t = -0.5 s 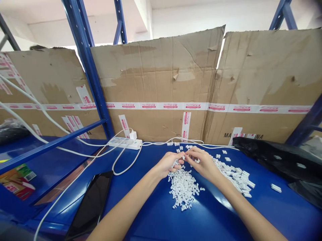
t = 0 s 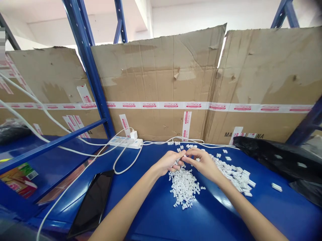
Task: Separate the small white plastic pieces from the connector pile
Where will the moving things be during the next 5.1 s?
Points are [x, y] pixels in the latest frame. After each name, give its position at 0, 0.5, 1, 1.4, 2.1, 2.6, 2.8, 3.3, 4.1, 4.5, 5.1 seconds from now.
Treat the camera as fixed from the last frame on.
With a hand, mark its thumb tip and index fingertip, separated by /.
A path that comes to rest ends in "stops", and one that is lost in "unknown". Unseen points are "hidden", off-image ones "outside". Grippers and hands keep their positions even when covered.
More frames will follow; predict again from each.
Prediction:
left hand: [187, 149]/[184, 161] [179, 142]/[184, 160] [184, 147]/[182, 166] [184, 148]/[182, 169] [184, 152]/[184, 160] [174, 142]/[176, 159] [176, 142]/[176, 160] [173, 139]/[186, 159] [184, 145]/[189, 161] [188, 151]/[189, 157] [189, 154]/[189, 163]
right hand: [184, 157]/[182, 157] [180, 161]/[177, 156] [181, 159]/[177, 160] [184, 160]/[181, 165] [183, 162]/[183, 166] [181, 165]/[181, 169] [182, 161]/[181, 158] [201, 148]/[201, 146] [186, 155]/[185, 154] [187, 154]/[185, 150] [189, 157]/[184, 157]

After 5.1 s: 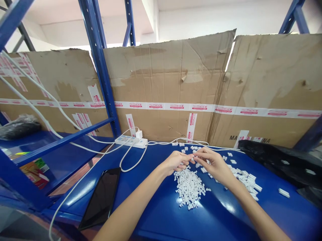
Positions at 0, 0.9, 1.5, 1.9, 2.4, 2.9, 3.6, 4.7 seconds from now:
left hand: [196, 155]/[195, 164] [195, 153]/[192, 161] [184, 145]/[190, 153] [193, 148]/[194, 160] [196, 152]/[194, 162] [196, 154]/[194, 165] [193, 156]/[189, 163] [177, 141]/[188, 154]
right hand: [196, 157]/[191, 158] [191, 159]/[188, 155] [186, 159]/[184, 163] [192, 156]/[192, 155] [194, 156]/[192, 148] [196, 157]/[191, 158] [190, 162]/[188, 154] [184, 164]/[179, 155]

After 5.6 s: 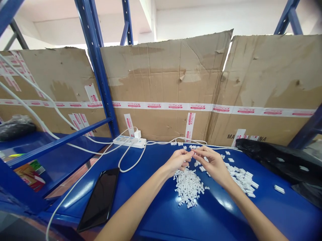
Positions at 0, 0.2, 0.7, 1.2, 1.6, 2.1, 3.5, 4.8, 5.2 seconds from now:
small white plastic connector: [193, 153] [193, 153] [193, 153] [185, 152] [190, 154] hidden [193, 153] hidden hidden
left hand: [197, 151]/[190, 156] [196, 150]/[194, 157] [195, 148]/[193, 157] [184, 146]/[187, 154] [192, 149]/[190, 158] [176, 143]/[188, 152] [195, 150]/[193, 158] [183, 142]/[192, 154] [182, 145]/[192, 154]
right hand: [195, 154]/[190, 151] [194, 155]/[190, 155] [195, 154]/[191, 155] [196, 153]/[191, 154] [189, 158]/[188, 156] [189, 158]/[186, 156] [196, 156]/[194, 144] [200, 151]/[202, 145] [188, 161]/[183, 161]

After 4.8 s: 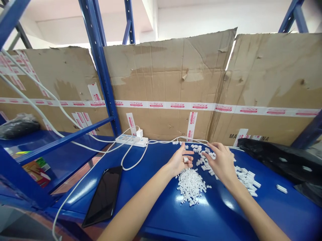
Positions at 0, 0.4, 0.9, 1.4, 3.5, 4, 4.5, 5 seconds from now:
small white plastic connector: hidden hidden hidden hidden hidden [183, 149] [188, 157] [189, 157]
left hand: [184, 141]/[194, 153] [184, 144]/[194, 153] [191, 149]/[194, 153] [195, 150]/[196, 157] [133, 183]/[111, 171] [180, 150]/[183, 148] [189, 149]/[192, 158] [191, 152]/[192, 158]
right hand: [201, 150]/[203, 145] [190, 160]/[185, 160] [192, 157]/[189, 151] [194, 157]/[189, 152] [202, 151]/[202, 147] [183, 149]/[185, 152] [192, 158]/[188, 157] [190, 159]/[186, 153]

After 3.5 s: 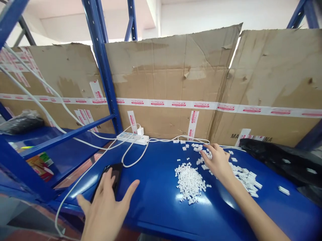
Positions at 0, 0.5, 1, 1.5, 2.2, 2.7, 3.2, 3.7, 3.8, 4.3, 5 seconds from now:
small white plastic connector: hidden [183, 147] [188, 155] [188, 155] [191, 157] [183, 158] hidden hidden hidden hidden hidden
small white plastic connector: hidden hidden hidden hidden hidden hidden hidden hidden [192, 146] [189, 153] [188, 150]
left hand: [132, 179]/[111, 167] [180, 148]/[183, 146] [189, 147]/[192, 156] [191, 151]/[192, 157] [193, 152]/[190, 159] [187, 147]/[183, 155] [192, 152]/[189, 158] [188, 151]/[186, 160] [187, 149]/[187, 158] [190, 149]/[195, 159] [189, 149]/[192, 156]
right hand: [202, 150]/[202, 146] [183, 147]/[185, 150] [191, 156]/[188, 155] [189, 157]/[186, 151] [192, 158]/[189, 162] [186, 164]/[185, 164] [205, 155]/[206, 153] [192, 147]/[192, 149] [191, 146]/[190, 147] [191, 150]/[186, 147] [191, 154]/[187, 146]

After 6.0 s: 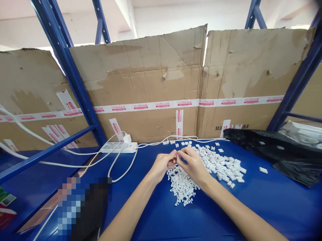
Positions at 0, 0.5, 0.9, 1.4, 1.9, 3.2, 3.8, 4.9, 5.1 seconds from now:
small white plastic connector: hidden hidden hidden [187, 147] [175, 156] [169, 154] hidden hidden hidden
left hand: [178, 150]/[176, 162] [177, 149]/[178, 162] [175, 150]/[176, 162] [176, 150]/[177, 161] [178, 150]/[180, 157] [171, 148]/[170, 152] [170, 145]/[172, 152] [177, 150]/[180, 154] [179, 154]/[181, 158]
right hand: [179, 155]/[176, 159] [175, 160]/[174, 154] [194, 148]/[194, 146] [188, 148]/[187, 149] [179, 153]/[177, 149] [179, 158]/[177, 158] [193, 149]/[194, 147] [178, 154]/[173, 146] [177, 156]/[171, 152]

